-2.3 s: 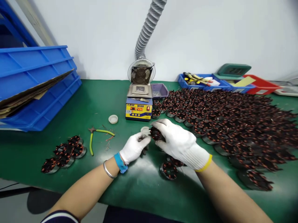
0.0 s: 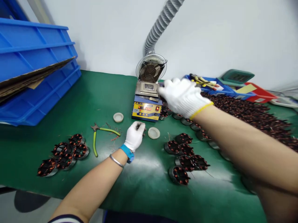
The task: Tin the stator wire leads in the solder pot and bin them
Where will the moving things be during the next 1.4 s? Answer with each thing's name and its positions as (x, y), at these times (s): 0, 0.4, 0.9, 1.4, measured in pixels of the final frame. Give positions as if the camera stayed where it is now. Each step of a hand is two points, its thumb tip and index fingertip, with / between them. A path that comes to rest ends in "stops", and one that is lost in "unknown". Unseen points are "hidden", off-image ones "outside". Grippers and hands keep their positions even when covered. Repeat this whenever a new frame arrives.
black stator with copper windings: (162, 93) (145, 70) (152, 77) (202, 102)
right hand: (165, 94)/(165, 89) (150, 81)/(148, 76) (148, 78)/(154, 76) (194, 103)/(193, 91)

